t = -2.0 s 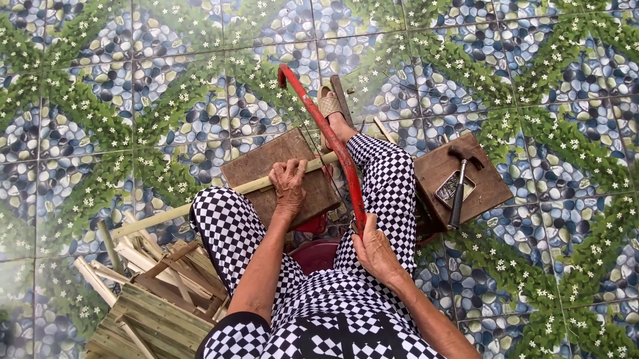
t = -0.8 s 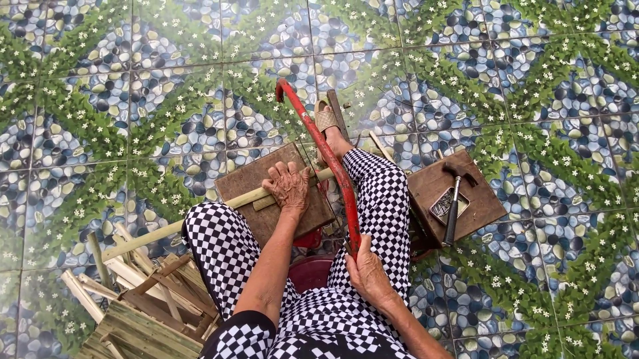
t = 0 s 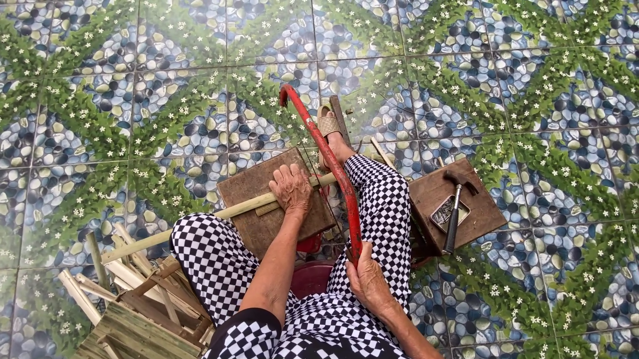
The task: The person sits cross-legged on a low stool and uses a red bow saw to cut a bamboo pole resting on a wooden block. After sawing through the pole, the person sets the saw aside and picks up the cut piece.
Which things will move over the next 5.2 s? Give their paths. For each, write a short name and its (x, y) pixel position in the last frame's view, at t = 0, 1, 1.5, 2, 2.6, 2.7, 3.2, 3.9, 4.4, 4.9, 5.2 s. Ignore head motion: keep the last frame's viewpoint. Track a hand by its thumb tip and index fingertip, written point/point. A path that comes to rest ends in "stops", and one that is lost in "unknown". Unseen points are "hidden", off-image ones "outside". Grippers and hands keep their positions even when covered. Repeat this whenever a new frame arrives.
red bow saw: (332, 162) (326, 144) (325, 143) (323, 140) (318, 145) (321, 145) (325, 144) (324, 144) (323, 143) (322, 137) (323, 144)
long bamboo pole: (245, 206) (235, 184) (238, 182) (237, 184) (237, 183) (239, 182) (239, 184) stops
left hand: (301, 170)/(295, 173) (292, 154)/(287, 151) (299, 176)/(297, 164) (300, 174)/(297, 164) (289, 178)/(297, 164) (289, 178)/(298, 164) (287, 180)/(300, 165) stops
right hand: (348, 261)/(351, 250) (336, 236)/(341, 221) (337, 236)/(340, 224) (333, 239)/(340, 223) (329, 238)/(336, 220) (330, 241)/(339, 224) (327, 236)/(347, 213) (330, 245)/(348, 225) (332, 242)/(347, 221) (332, 236)/(342, 217) (334, 246)/(345, 231)

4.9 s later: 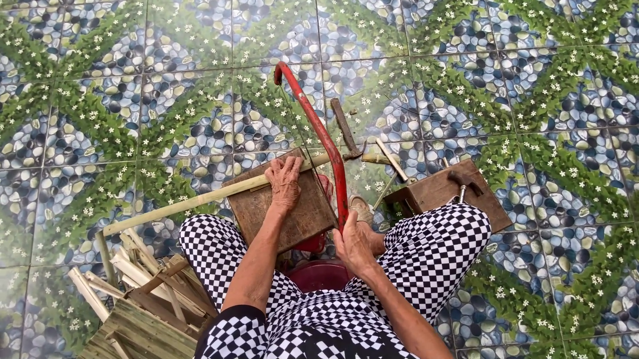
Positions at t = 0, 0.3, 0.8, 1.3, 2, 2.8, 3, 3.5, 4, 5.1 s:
red bow saw: (323, 136) (324, 143) (320, 130) (317, 119) (326, 139) (319, 126) (323, 146) (327, 146) (329, 147) (320, 133)
right hand: (333, 235)/(344, 216) (335, 244)/(347, 230) (328, 229)/(339, 215) (324, 214)/(334, 200) (337, 237)/(346, 226) (325, 221)/(334, 205) (331, 249)/(343, 230) (341, 246)/(346, 227) (342, 246)/(350, 226) (328, 225)/(343, 206)

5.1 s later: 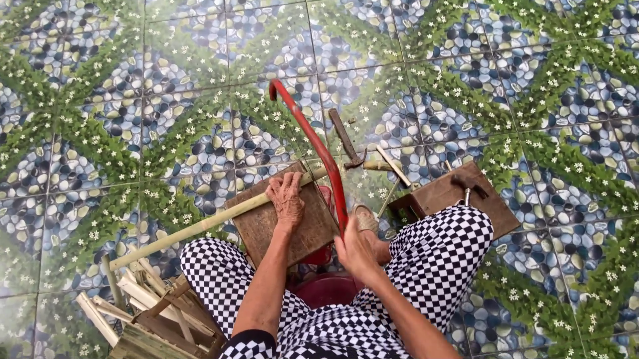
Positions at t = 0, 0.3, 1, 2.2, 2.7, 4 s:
red bow saw: (319, 149) (326, 158) (331, 171) (327, 161) (333, 166) (339, 167)
left hand: (298, 188)/(301, 177) (297, 188)/(299, 177) (293, 200)/(299, 176) (287, 198)/(295, 172) (301, 187)/(302, 172) (296, 190)/(302, 172)
right hand: (333, 241)/(347, 220) (343, 261)/(352, 242) (354, 265)/(365, 233) (349, 256)/(351, 244) (352, 267)/(364, 233) (357, 270)/(360, 260)

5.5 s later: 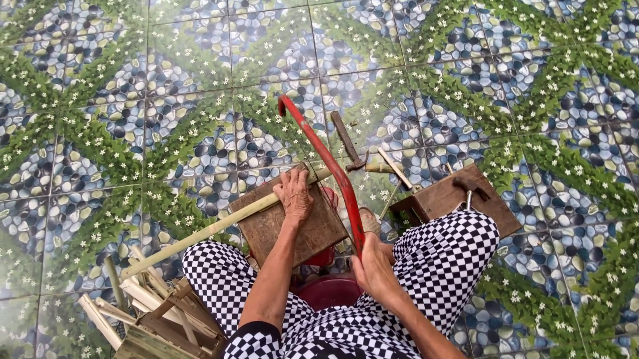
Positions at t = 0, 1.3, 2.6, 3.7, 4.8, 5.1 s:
red bow saw: (334, 168) (332, 163) (334, 167) (322, 145) (320, 145) (332, 162)
right hand: (353, 260)/(360, 246) (351, 253)/(359, 238) (355, 266)/(364, 248) (338, 223)/(343, 212) (334, 228)/(342, 213) (351, 257)/(360, 240)

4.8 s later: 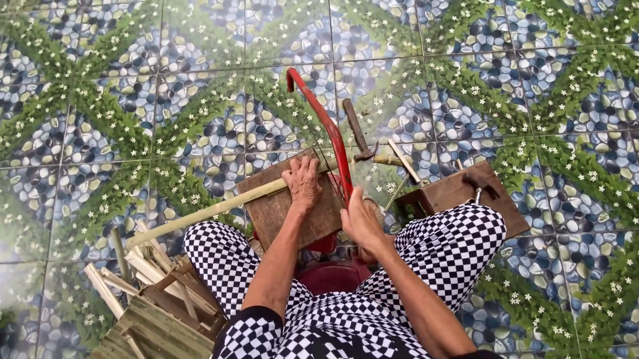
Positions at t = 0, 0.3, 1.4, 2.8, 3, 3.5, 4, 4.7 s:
red bow saw: (332, 130) (343, 148) (336, 130) (345, 146) (334, 129) (333, 128) (335, 130) (349, 155)
right hand: (340, 215)/(350, 200) (355, 244)/(366, 228) (343, 214)/(349, 201) (362, 232)/(366, 217) (347, 210)/(355, 199) (343, 214)/(350, 201) (344, 214)/(350, 201) (371, 250)/(373, 241)

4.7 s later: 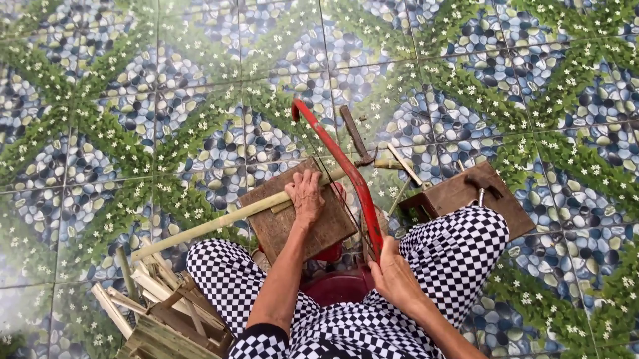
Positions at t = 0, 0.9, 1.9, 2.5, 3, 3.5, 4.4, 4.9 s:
red bow saw: (347, 167) (352, 159) (361, 134) (367, 140) (349, 135) (336, 129) (329, 119) (365, 158)
right hand: (374, 261)/(376, 252) (363, 257)/(367, 247) (351, 216)/(360, 210) (356, 216)/(364, 209) (351, 222)/(358, 213) (346, 231)/(355, 220) (355, 230)/(373, 216) (381, 267)/(388, 250)

